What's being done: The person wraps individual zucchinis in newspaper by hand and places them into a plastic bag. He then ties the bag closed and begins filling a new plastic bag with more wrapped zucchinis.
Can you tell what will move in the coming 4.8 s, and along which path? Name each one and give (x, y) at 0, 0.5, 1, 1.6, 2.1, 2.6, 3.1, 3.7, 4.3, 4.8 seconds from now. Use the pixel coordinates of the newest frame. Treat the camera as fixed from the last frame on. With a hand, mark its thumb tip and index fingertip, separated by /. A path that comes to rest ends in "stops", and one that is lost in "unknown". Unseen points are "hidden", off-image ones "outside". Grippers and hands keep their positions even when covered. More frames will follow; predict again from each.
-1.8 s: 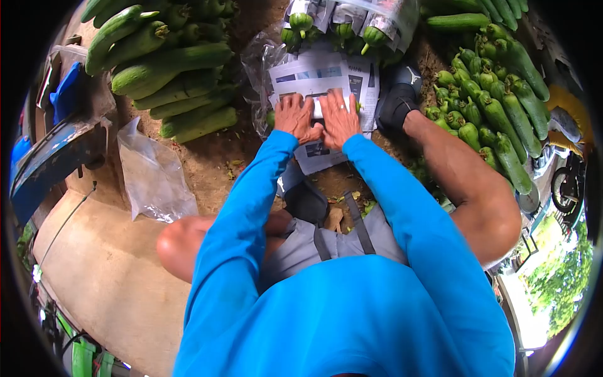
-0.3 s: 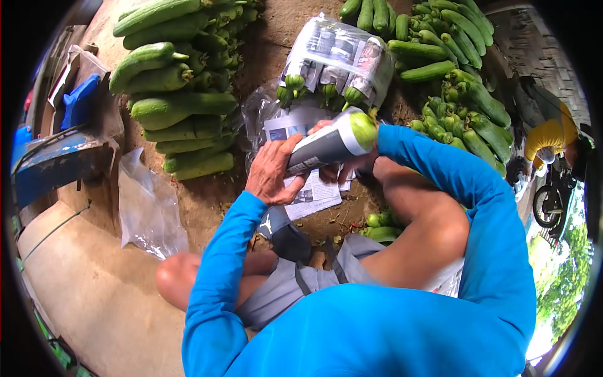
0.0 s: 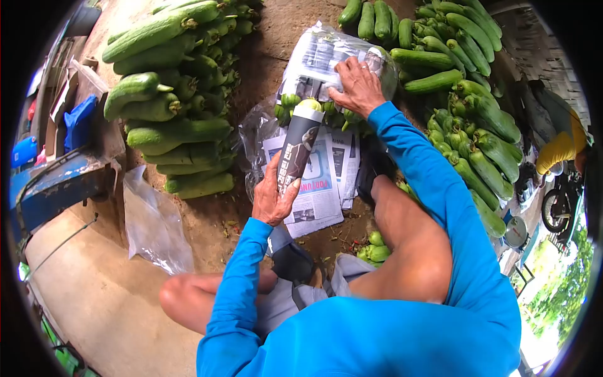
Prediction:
newspaper-wrapped zucchini: (298, 149) (327, 118) (326, 120) (334, 92) (339, 87) (341, 88) hidden hidden hidden hidden
curved green zucchini: (130, 91) (130, 91) (130, 91) (130, 91) (130, 91) (130, 91) (130, 91) (130, 91) (123, 101) (241, 166)
newspaper sheet with blue logo: (314, 188) (314, 188) (314, 188) (314, 188) (314, 188) (314, 188) (303, 180) (285, 197) (263, 229) (263, 229)
clear plastic bag of wrapped zucchinis: (335, 68) (340, 73) (341, 73) (340, 73) (334, 75) (336, 74) (319, 79) (331, 93) stops
left hand: (299, 179)/(283, 150) (326, 136)/(315, 117) (324, 139)/(311, 123) (345, 93)/(334, 82) (346, 96)/(332, 83) (346, 102)/(329, 89) (263, 184)/(266, 187) (255, 180)/(262, 183) (238, 166)/(245, 163) (242, 171)/(256, 167)
right hand: (334, 85)/(340, 74) (344, 61)/(349, 64) (352, 76)/(359, 69) (353, 77)/(360, 77) (355, 39)/(363, 39) (364, 52)/(358, 38) (282, 92)/(279, 70) (181, 122)/(201, 93) (147, 108)/(165, 77) (283, 176)/(278, 189)

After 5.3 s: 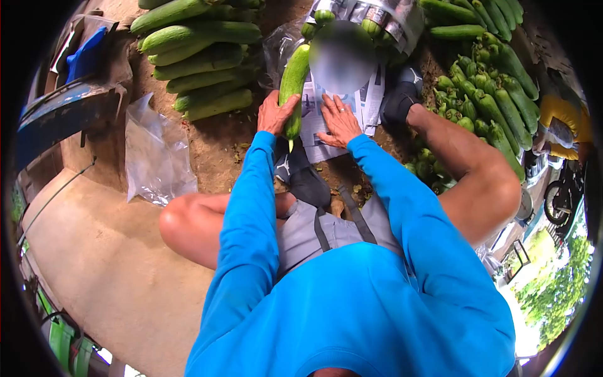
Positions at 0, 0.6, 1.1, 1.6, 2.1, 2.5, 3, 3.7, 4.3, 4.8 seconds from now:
curved green zucchini: (293, 87) (310, 97) (313, 96) (330, 112) (325, 122) (322, 114) (330, 103) (335, 87) (328, 84) (309, 111)
newspaper sheet with blue logo: (328, 106) (324, 118) (329, 116) (335, 97) (333, 101) (328, 90) (335, 84) (338, 75) (340, 86) (306, 113)
left hand: (299, 94)/(287, 99) (312, 107)/(297, 93) (311, 107)/(295, 94) (324, 117)/(314, 105) (321, 125)/(314, 109) (309, 107)/(303, 105) (320, 121)/(328, 94) (326, 106)/(334, 77) (315, 93)/(321, 57) (301, 126)/(297, 101)
right hand: (322, 135)/(324, 105) (329, 135)/(326, 117) (351, 133)/(343, 115) (340, 141)/(336, 128) (337, 131)/(338, 124) (333, 106)/(339, 103) (344, 94)/(348, 93) (336, 99)/(342, 75) (330, 60)/(318, 82) (315, 126)/(324, 98)

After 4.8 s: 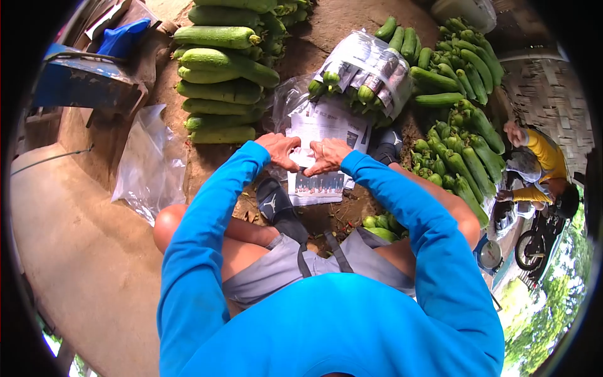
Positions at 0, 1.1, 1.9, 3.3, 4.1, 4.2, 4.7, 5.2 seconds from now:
curved green zucchini: (304, 156) (347, 83) (361, 68) (357, 66) hidden hidden hidden hidden
newspaper sheet with blue logo: (304, 156) (347, 83) (361, 68) (357, 66) hidden hidden hidden hidden
left hand: (296, 168)/(295, 147) (348, 95)/(337, 79) (370, 67)/(355, 63) (358, 68)/(353, 60) (312, 141)/(312, 146) (312, 146)/(311, 150) (287, 153)/(282, 156) (244, 148)/(251, 149)
right hand: (307, 170)/(318, 148) (363, 68)/(369, 65) (369, 56)/(375, 62) (363, 35)/(373, 34) (326, 63)/(334, 48) (305, 70)/(311, 54) (310, 174)/(316, 149) (312, 177)/(318, 152)

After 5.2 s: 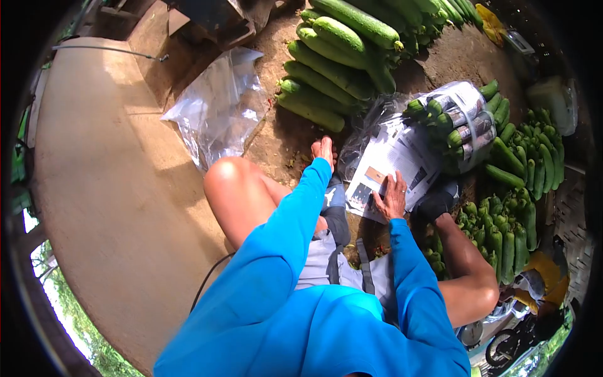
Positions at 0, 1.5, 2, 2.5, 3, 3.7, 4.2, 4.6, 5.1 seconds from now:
newspaper sheet with orange box: (382, 174) (377, 174) (380, 174) (380, 172) (380, 174) (388, 165) (389, 162) (389, 158) (391, 156)
left hand: (329, 134)/(333, 138) (363, 169)/(360, 160) (364, 199)/(377, 171) (364, 198)/(376, 173) (360, 197)/(371, 184) (367, 157)/(358, 159) (363, 157)/(362, 163) (363, 152)/(359, 163) (368, 153)/(365, 165)
right hand: (374, 191)/(391, 171) (390, 180)/(395, 172) (378, 198)/(390, 184) (374, 202)/(390, 181) (376, 202)/(390, 183) (382, 187)/(388, 181) (373, 186)/(387, 172) (374, 178)/(380, 171) (382, 175)/(384, 173)

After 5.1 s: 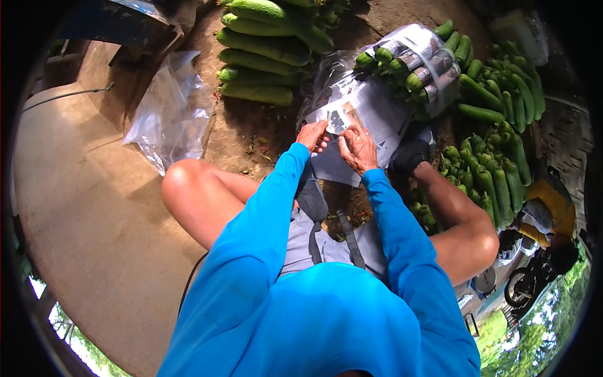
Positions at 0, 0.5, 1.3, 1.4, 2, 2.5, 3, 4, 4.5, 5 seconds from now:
thick green zucchini: (285, 18) (285, 18) (285, 18) (285, 18) (285, 18) (285, 18) (281, 19) (364, 84) (354, 146) (351, 152)
newspaper sheet with orange box: (351, 115) (355, 120) (347, 121) (347, 118) (354, 120) (357, 118) (356, 120) (369, 125) (368, 128) (369, 133)
left hand: (322, 118)/(324, 131) (332, 131)/(329, 136) (327, 121)/(330, 135) (324, 116)/(328, 130) (229, 77)/(235, 84) (224, 70)/(229, 82) (301, 13)/(302, 38) (358, 110)/(350, 100) (341, 151)/(351, 135) (338, 152)/(353, 141)
right hand: (342, 137)/(344, 134) (339, 145)/(345, 137) (343, 144)/(346, 140) (342, 141)/(347, 140) (342, 143)/(348, 144) (346, 145)/(350, 145) (342, 147)/(347, 146) (350, 153)/(355, 150) (343, 172)/(347, 165) (348, 166)/(353, 160)

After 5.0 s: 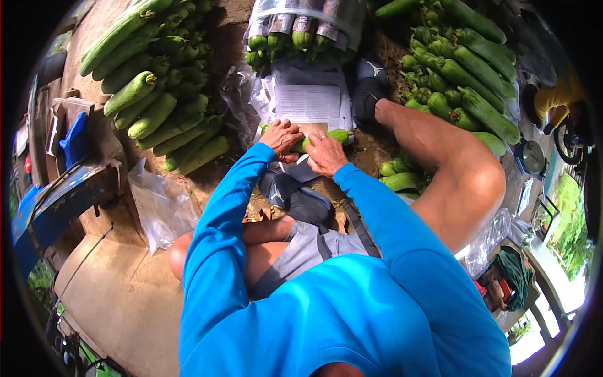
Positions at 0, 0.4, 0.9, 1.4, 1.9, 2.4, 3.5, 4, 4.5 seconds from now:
thick green zucchini: (306, 142) (300, 134) (304, 121) (311, 103) (304, 102) (283, 138) (342, 133) (340, 110) (332, 101)
newspaper sheet with orange box: (307, 115) (305, 114) (304, 109) (311, 99) (310, 105) (283, 141) (344, 130) (347, 108) (334, 97)
left hand: (294, 153)/(300, 133) (290, 143)/(290, 126) (304, 136)/(303, 107) (307, 111)/(304, 83) (301, 113)/(304, 82) (273, 158)/(276, 129) (342, 145)/(344, 119) (342, 126)/(328, 101) (336, 116)/(317, 105)
right hand: (311, 158)/(312, 149) (312, 133)/(315, 128) (311, 108)/(317, 108) (317, 112)/(318, 89) (308, 105)/(321, 97) (287, 153)/(293, 140) (356, 139)/(360, 128) (342, 108)/(352, 111) (345, 29)/(350, 20)

